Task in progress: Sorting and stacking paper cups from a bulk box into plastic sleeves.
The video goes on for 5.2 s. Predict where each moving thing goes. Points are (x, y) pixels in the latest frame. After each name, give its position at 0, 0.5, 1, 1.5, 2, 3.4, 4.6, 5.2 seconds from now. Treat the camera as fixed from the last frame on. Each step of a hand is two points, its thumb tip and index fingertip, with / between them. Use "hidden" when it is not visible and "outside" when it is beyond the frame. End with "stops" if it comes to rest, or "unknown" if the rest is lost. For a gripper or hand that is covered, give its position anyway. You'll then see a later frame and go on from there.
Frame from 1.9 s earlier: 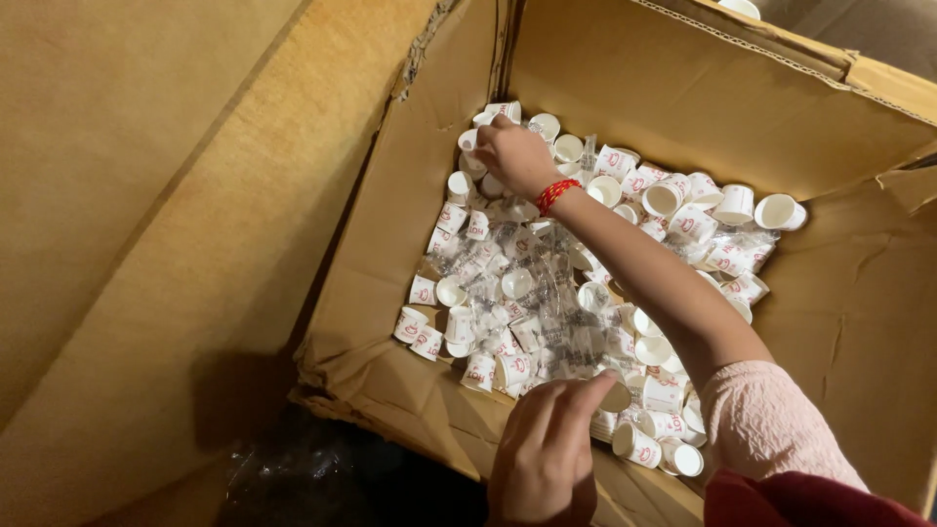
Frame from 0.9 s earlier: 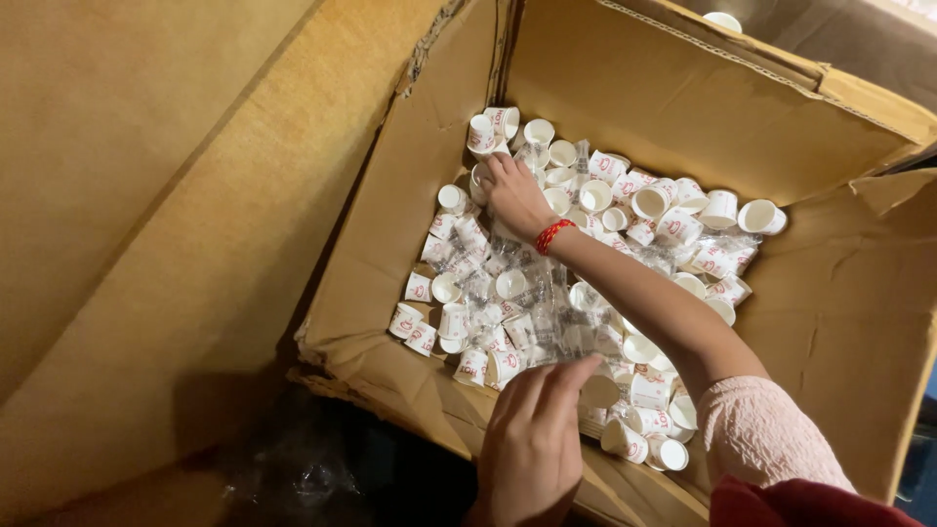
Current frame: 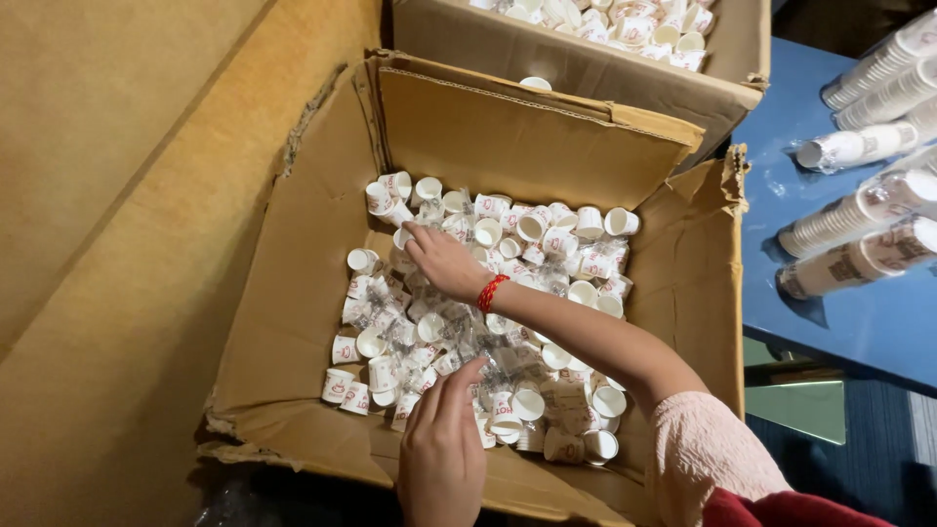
crumpled clear plastic sleeve: (477, 337) (477, 337) (525, 406) (570, 270) (554, 251) (533, 296) (495, 265) (478, 264)
left hand: (464, 396)/(475, 359) (466, 398)/(475, 359) (492, 396)/(479, 356) (515, 400)/(488, 358) (515, 385)/(492, 345) (473, 369)/(477, 342) (539, 421)/(517, 425) (540, 419)/(515, 419)
right hand: (424, 260)/(415, 244) (423, 328)/(407, 313) (486, 354)/(476, 346) (554, 297)/(544, 280) (561, 230)/(560, 226) (541, 324)/(538, 319) (510, 301)/(518, 292) (486, 298)/(496, 292)

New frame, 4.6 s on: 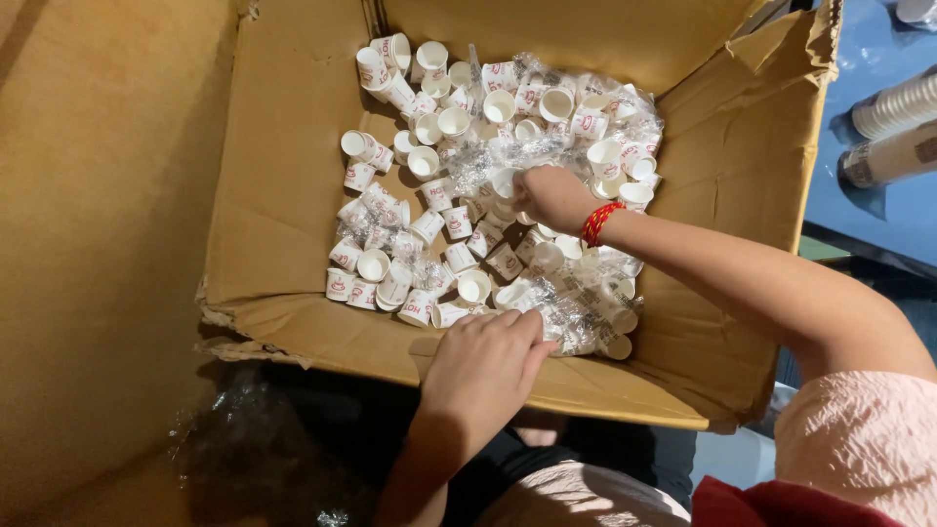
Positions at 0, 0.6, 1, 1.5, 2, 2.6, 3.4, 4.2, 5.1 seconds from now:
tall stack of white paper cups: hidden (491, 203) (496, 242) (460, 202) (438, 204) (446, 202) (498, 209) (453, 239) (488, 246)
left hand: (553, 340)/(527, 344) (555, 338)/(525, 338) (575, 412)/(528, 378) (569, 427)/(521, 377) (571, 431)/(524, 378) (573, 432)/(527, 374) (574, 430)/(529, 369) stops
right hand: (519, 209)/(528, 199) (491, 206)/(503, 199) (495, 261)/(505, 242) (450, 220)/(470, 217) (437, 222)/(441, 196) (466, 225)/(455, 202) (519, 211)/(516, 210) (476, 246)/(466, 236) (513, 267)/(480, 229)

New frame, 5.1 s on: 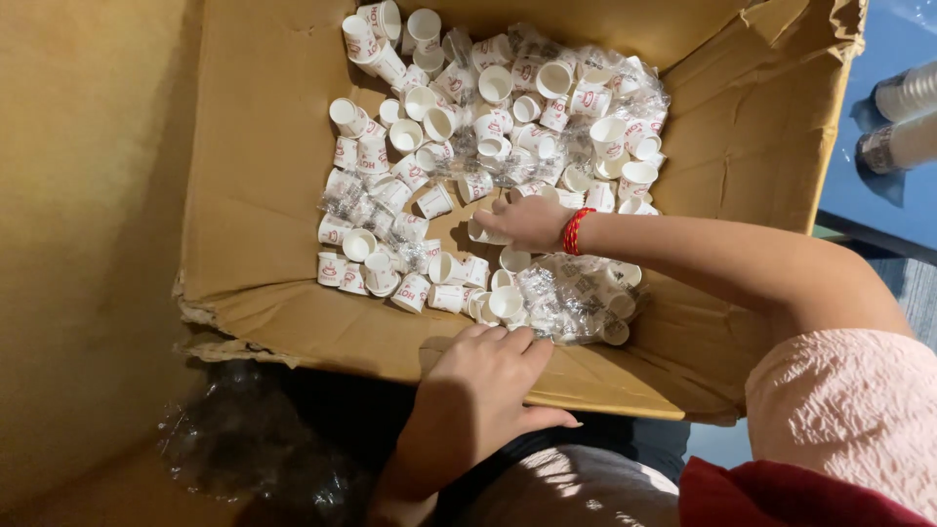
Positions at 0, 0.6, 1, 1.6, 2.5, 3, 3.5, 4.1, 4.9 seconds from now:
tall stack of white paper cups: (488, 230) (484, 217) (450, 191) (499, 290) (510, 295) (514, 301) (513, 300) (517, 299) (586, 328)
short stack of white paper cups: hidden hidden (567, 247) (567, 247) (526, 221) (531, 180) (535, 193) (546, 203) (880, 437)
left hand: (575, 428)/(530, 361) (581, 437)/(537, 367) (534, 295)/(458, 221) (521, 301)/(488, 239) (534, 312)/(507, 244) (535, 313)/(511, 247) (536, 313)/(506, 250) (537, 312)/(512, 245) (593, 354)/(579, 263)
right hand: (513, 253)/(479, 212) (500, 245)/(490, 223) (467, 213)/(464, 188) (516, 197)/(502, 178) (542, 239)/(531, 243) (534, 189)/(526, 189) (539, 203)/(540, 205) (556, 219)/(550, 215) (639, 329)/(613, 306)

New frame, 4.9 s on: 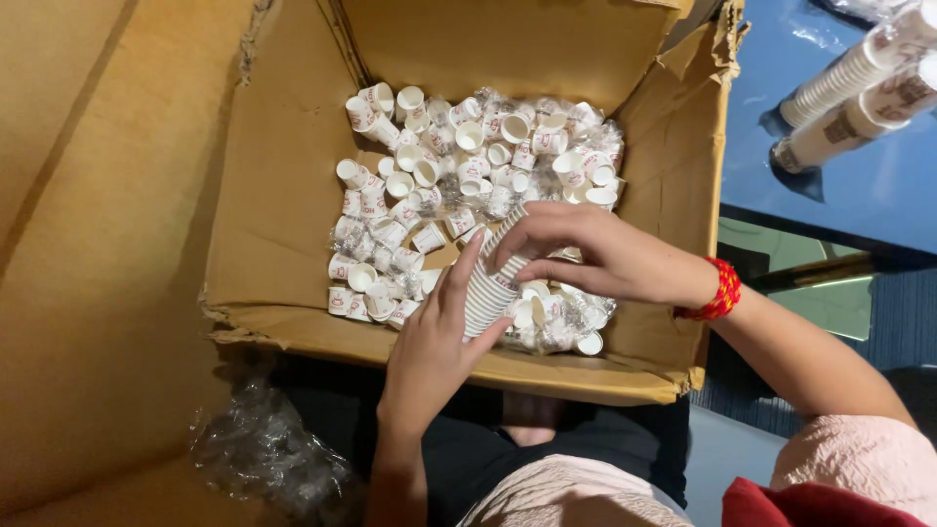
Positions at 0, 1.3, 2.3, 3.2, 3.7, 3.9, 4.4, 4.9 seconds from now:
tall stack of white paper cups: (489, 290) (571, 287) (570, 289) (569, 285) (571, 286) stops
left hand: (513, 321)/(471, 236) (571, 317)/(569, 244) (567, 324)/(574, 247) (564, 321)/(570, 243) (565, 323)/(556, 252) stops
right hand: (525, 283)/(502, 267) (618, 285)/(615, 276) (613, 288)/(598, 280) (607, 289)/(595, 274) (601, 295)/(595, 281) (600, 297)/(595, 281) (594, 300)/(594, 281) (589, 306)/(595, 284)

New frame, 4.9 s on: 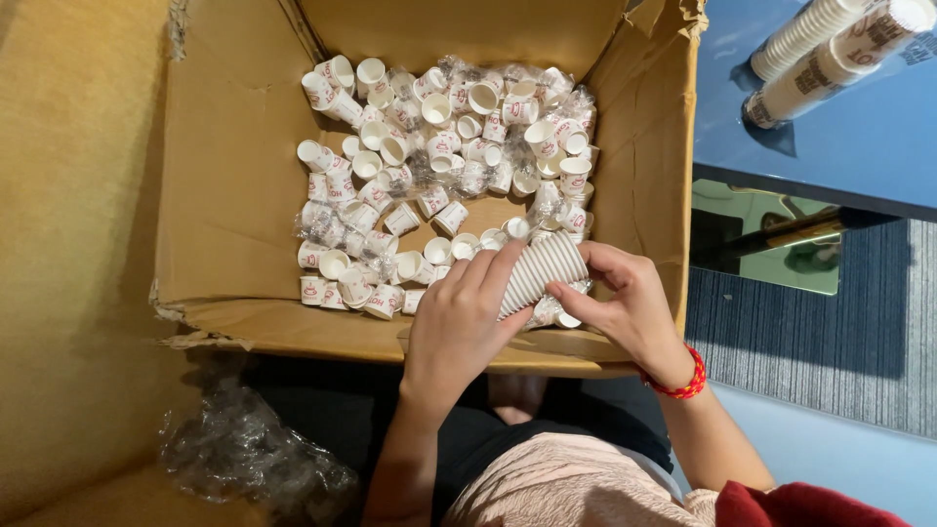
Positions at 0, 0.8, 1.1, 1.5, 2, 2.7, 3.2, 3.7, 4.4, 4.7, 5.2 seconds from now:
tall stack of white paper cups: (537, 274) (535, 278) (535, 277) (533, 277) (528, 289) (524, 286) stops
left hand: (529, 312)/(516, 242) (533, 315)/(512, 250) (541, 317)/(514, 248) (504, 274)/(512, 246) (503, 271)/(506, 264) (509, 277)/(517, 248) (510, 292)/(518, 251) (514, 297)/(516, 250) (516, 302)/(518, 256) (513, 302)/(515, 257) (506, 291)/(515, 256)
right hand: (552, 291)/(558, 268) (543, 296)/(548, 271) (544, 291)/(558, 259) (540, 293)/(565, 238) (539, 300)/(534, 257) (549, 287)/(546, 259) (551, 290)/(549, 253) (546, 294)/(548, 257) (543, 302)/(552, 266) (539, 303)/(549, 268) (530, 306)/(548, 266)

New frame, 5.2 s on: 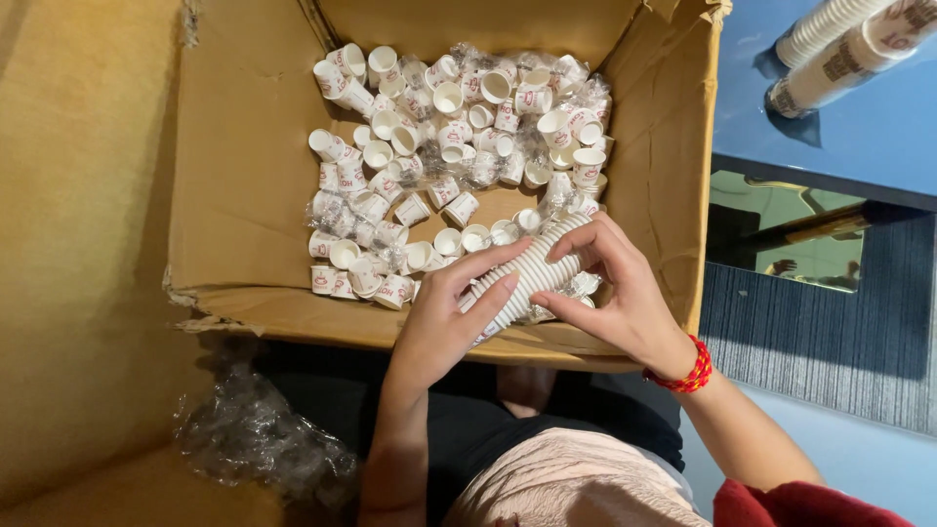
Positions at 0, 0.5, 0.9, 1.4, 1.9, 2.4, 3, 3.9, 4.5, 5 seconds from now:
tall stack of white paper cups: (527, 275) (525, 275) (528, 275) (529, 274) (530, 273) (531, 272) (554, 245) (563, 251) (509, 265) (360, 216)
left hand: (515, 281)/(525, 246) (508, 275)/(522, 248) (505, 270)/(522, 246) (504, 271)/(522, 244) (504, 268)/(522, 244) (504, 268)/(522, 243) (510, 298)/(546, 215) (516, 310)/(533, 222) (521, 326)/(499, 195) (435, 266)/(297, 187)
right hand: (540, 297)/(559, 256) (534, 299)/(558, 257) (531, 304)/(555, 253) (527, 309)/(553, 253) (525, 310)/(551, 249) (524, 312)/(552, 246) (536, 296)/(580, 238) (542, 291)/(580, 275) (525, 305)/(530, 237) (469, 175)/(448, 134)

